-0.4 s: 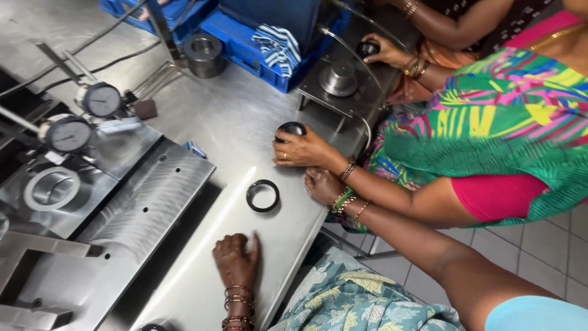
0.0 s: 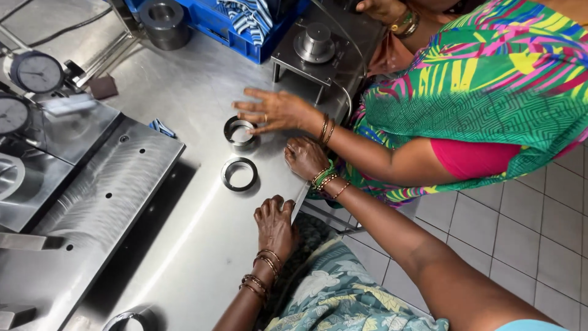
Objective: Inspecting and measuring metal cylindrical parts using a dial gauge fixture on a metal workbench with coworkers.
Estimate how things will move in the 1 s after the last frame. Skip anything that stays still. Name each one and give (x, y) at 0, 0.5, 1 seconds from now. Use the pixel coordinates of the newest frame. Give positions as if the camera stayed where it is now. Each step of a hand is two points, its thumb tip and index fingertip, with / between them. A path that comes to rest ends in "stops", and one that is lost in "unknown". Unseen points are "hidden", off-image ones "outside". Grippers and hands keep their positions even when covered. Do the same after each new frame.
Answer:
right hand: (287, 151)/(292, 149) (282, 181)/(289, 182) (290, 191)/(293, 189)

